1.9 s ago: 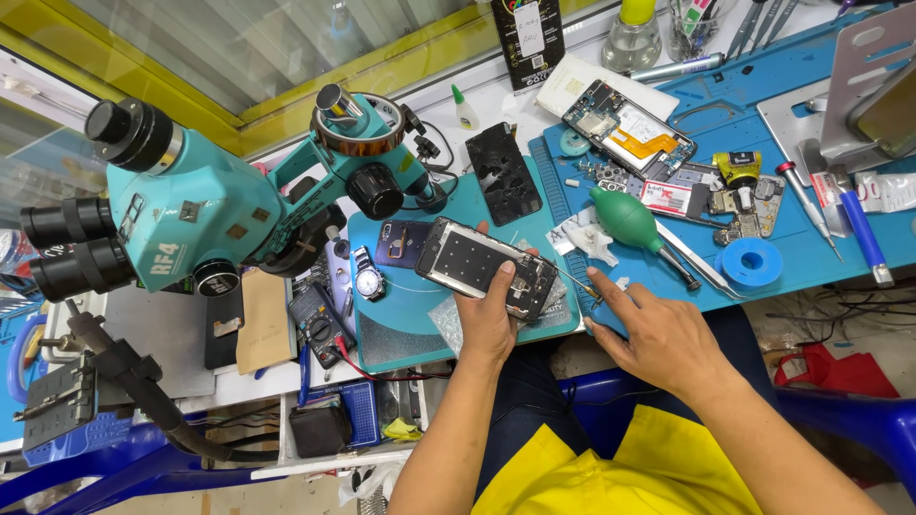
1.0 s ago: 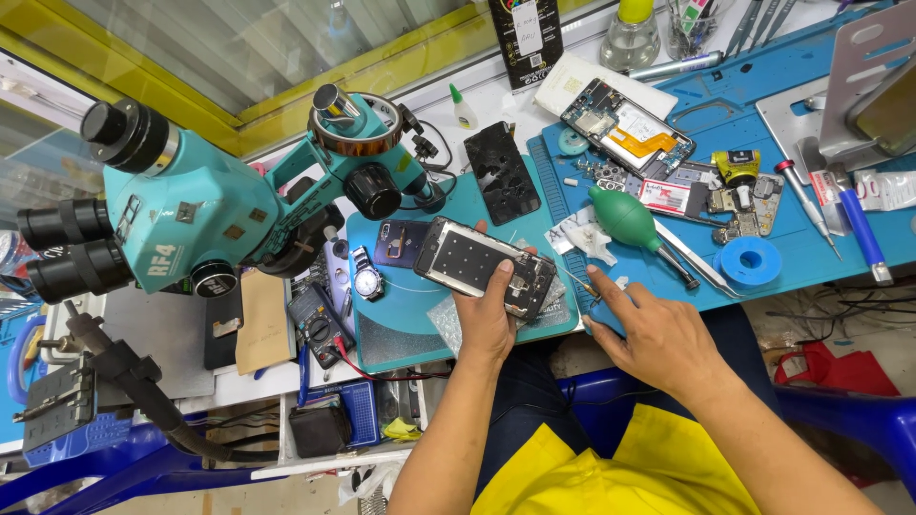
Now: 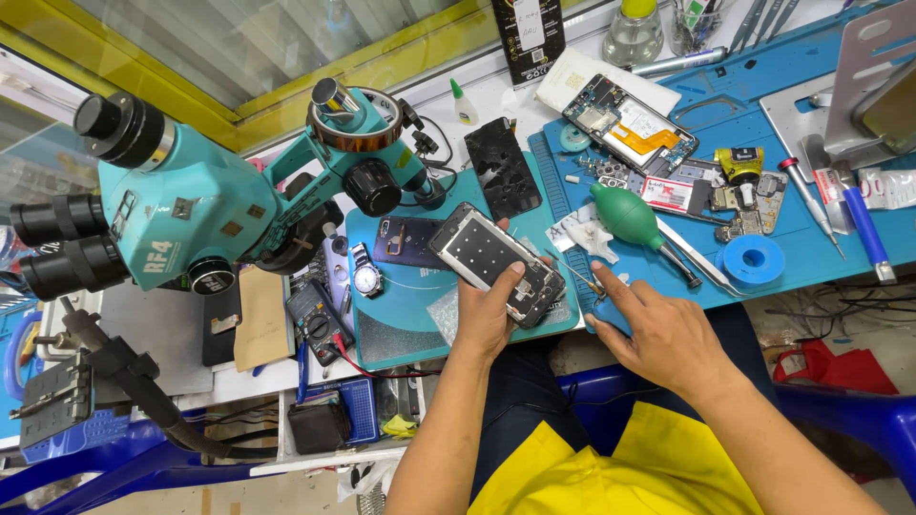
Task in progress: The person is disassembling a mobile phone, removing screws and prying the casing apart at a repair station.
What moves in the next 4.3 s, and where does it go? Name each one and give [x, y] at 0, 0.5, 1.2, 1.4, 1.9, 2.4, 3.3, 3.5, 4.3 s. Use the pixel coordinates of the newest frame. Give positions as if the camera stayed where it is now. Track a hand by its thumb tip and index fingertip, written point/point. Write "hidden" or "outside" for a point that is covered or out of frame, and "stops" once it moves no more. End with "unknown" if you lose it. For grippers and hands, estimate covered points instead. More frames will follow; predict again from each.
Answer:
black phone frame without screen: [497, 265] [502, 264] [508, 265] [509, 265] [512, 266] [514, 266] [505, 269] [502, 273] [507, 291]
blue electric rotary tool: [613, 313] [611, 320] [611, 321] [612, 321] [612, 321] [616, 315] [641, 327] [632, 332] [628, 328]
left hand: [524, 264]/[505, 222] [527, 268]/[512, 221] [537, 277]/[522, 232] [540, 279]/[524, 234] [548, 282]/[535, 236] [542, 280]/[530, 236] [526, 268]/[501, 239] [523, 274]/[494, 249] [530, 293]/[512, 258]
right hand: [597, 319]/[590, 265] [597, 326]/[584, 275] [595, 326]/[582, 274] [596, 326]/[581, 274] [596, 325]/[583, 273] [597, 319]/[592, 262] [614, 338]/[613, 271] [608, 343]/[599, 283] [600, 335]/[595, 270]

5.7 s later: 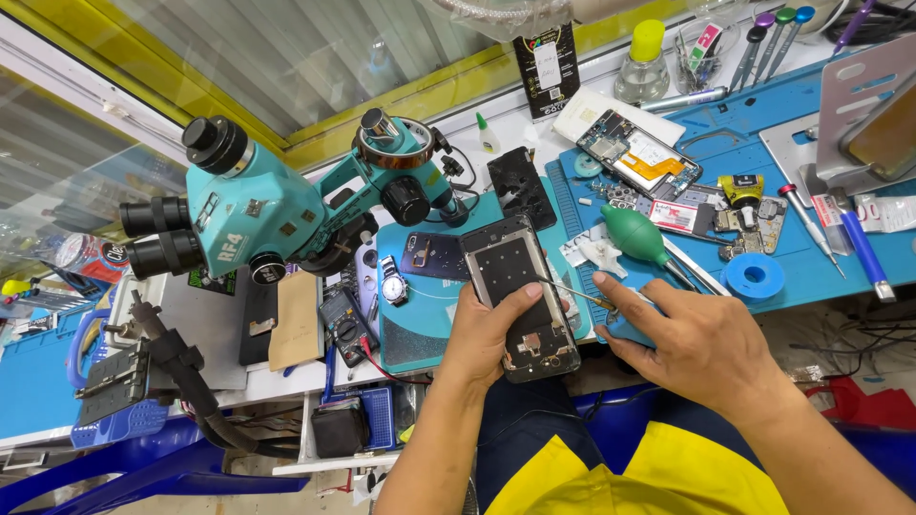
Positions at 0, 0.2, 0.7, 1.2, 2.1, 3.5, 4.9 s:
black phone frame without screen: [518, 298] [521, 302] [524, 305] [506, 282] [503, 284] [505, 287] [521, 300]
blue electric rotary tool: [631, 328] [631, 324] [633, 321] [641, 345] [642, 383] [641, 385] [636, 336]
left hand: [537, 288]/[530, 265] [540, 291]/[537, 267] [546, 297]/[540, 273] [520, 274]/[505, 240] [524, 277]/[507, 241] [531, 284]/[517, 256] [546, 293]/[536, 262]
right hand: [606, 334]/[596, 281] [607, 330]/[596, 274] [606, 325]/[600, 267] [616, 337]/[593, 279] [618, 355]/[574, 317] [617, 354]/[573, 326] [607, 351]/[603, 277]

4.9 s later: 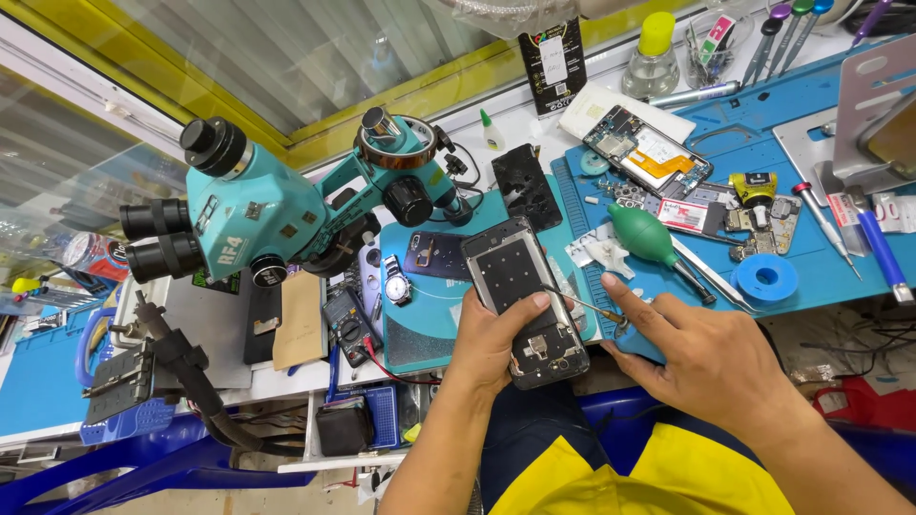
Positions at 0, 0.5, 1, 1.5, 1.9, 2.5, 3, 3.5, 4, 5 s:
black phone frame without screen: [524, 302] [526, 305] [531, 306] [514, 293] [514, 293] [518, 297] [525, 305] [535, 315] [542, 333] [539, 330]
blue electric rotary tool: [641, 339] [640, 336] [647, 326] [649, 383] [649, 385] [650, 383] [651, 375] [652, 347] [650, 322] [647, 324]
left hand: [549, 295]/[539, 263] [551, 299]/[541, 266] [558, 301]/[550, 279] [532, 285]/[522, 258] [533, 286]/[521, 259] [541, 293]/[535, 269] [553, 305]/[548, 284] [563, 310]/[559, 289] [572, 327]/[567, 312] [566, 327]/[553, 305]
right hand: [612, 353]/[608, 278] [611, 346]/[609, 273] [614, 340]/[622, 252] [622, 350]/[577, 313] [622, 350]/[577, 315] [623, 349]/[574, 317] [625, 338]/[576, 305] [622, 335]/[594, 277] [618, 332]/[622, 253] [620, 334]/[620, 257]

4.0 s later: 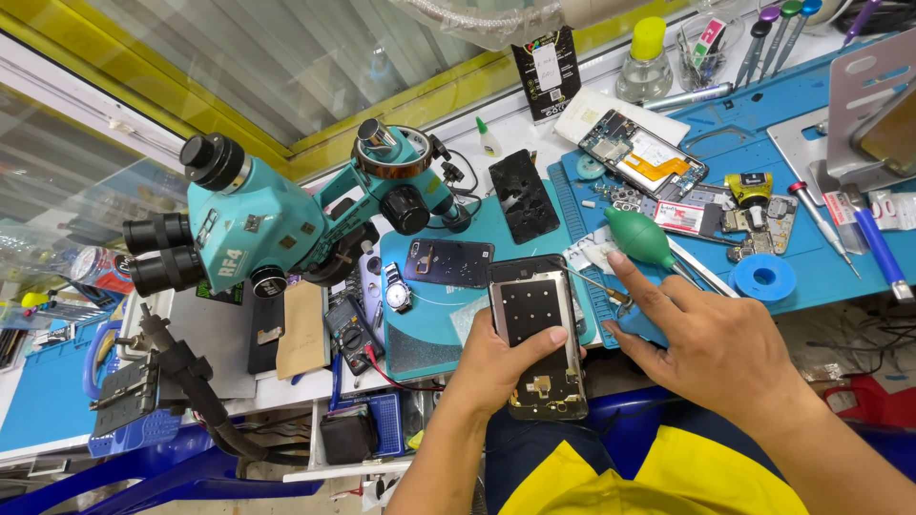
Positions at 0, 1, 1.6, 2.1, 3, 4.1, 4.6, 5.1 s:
black phone frame without screen: [537, 336] [535, 333] [534, 339] [536, 341] [515, 276] [532, 336] [540, 366] [540, 362]
blue electric rotary tool: [644, 323] [641, 325] [640, 324] [644, 325] [671, 310] [674, 333] [665, 328] [650, 349]
left hand: [565, 330]/[562, 315] [560, 330]/[548, 309] [561, 337]/[552, 309] [561, 340]/[554, 312] [530, 264]/[529, 254] [534, 301]/[539, 298] [556, 332]/[544, 343] [558, 330]/[562, 320]
right hand: [613, 334]/[613, 256] [615, 336]/[611, 259] [613, 333]/[612, 259] [618, 332]/[616, 260] [622, 333]/[667, 234] [642, 354]/[646, 282] [642, 346]/[637, 272] [625, 361]/[621, 288]

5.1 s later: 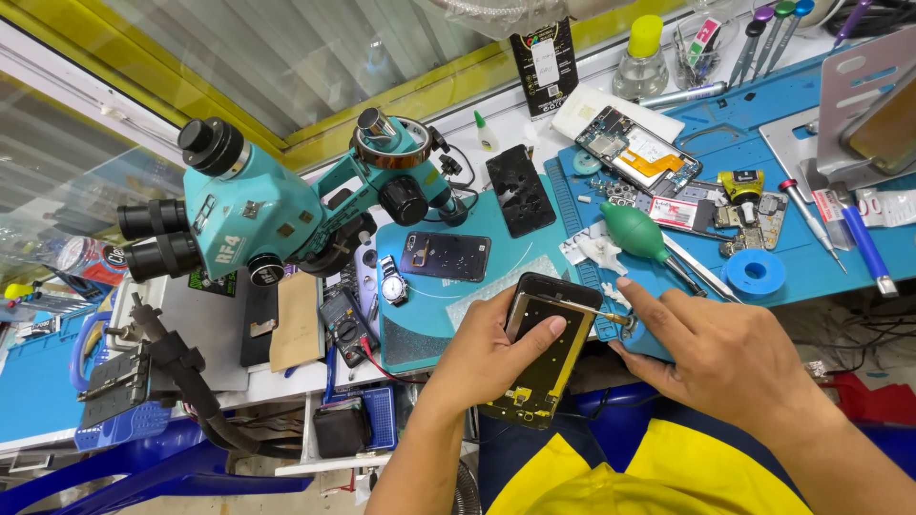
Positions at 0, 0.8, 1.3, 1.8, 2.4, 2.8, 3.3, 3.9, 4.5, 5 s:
black phone frame without screen: [540, 351] [541, 354] [542, 354] [544, 357] [542, 353] [541, 354] [541, 353] [543, 356] [533, 333] [539, 339]
blue electric rotary tool: [647, 339] [649, 335] [649, 334] [635, 336] [625, 345] [623, 344] [628, 348] [631, 336] [651, 342] [649, 329]
left hand: [558, 319]/[561, 310] [560, 323]/[552, 329] [562, 323]/[556, 328] [567, 328]/[564, 325] [565, 323]/[566, 318] [564, 322]/[565, 318] [565, 321]/[564, 317] [563, 325]/[561, 326] [539, 292]/[534, 288] [549, 299]/[543, 291]
right hand: [621, 352]/[619, 279] [622, 345]/[624, 273] [624, 345]/[625, 272] [612, 350]/[612, 275] [607, 361]/[597, 289] [603, 358]/[598, 287] [603, 363]/[597, 290] [607, 351]/[610, 273] [625, 357]/[622, 277] [623, 339]/[630, 266]

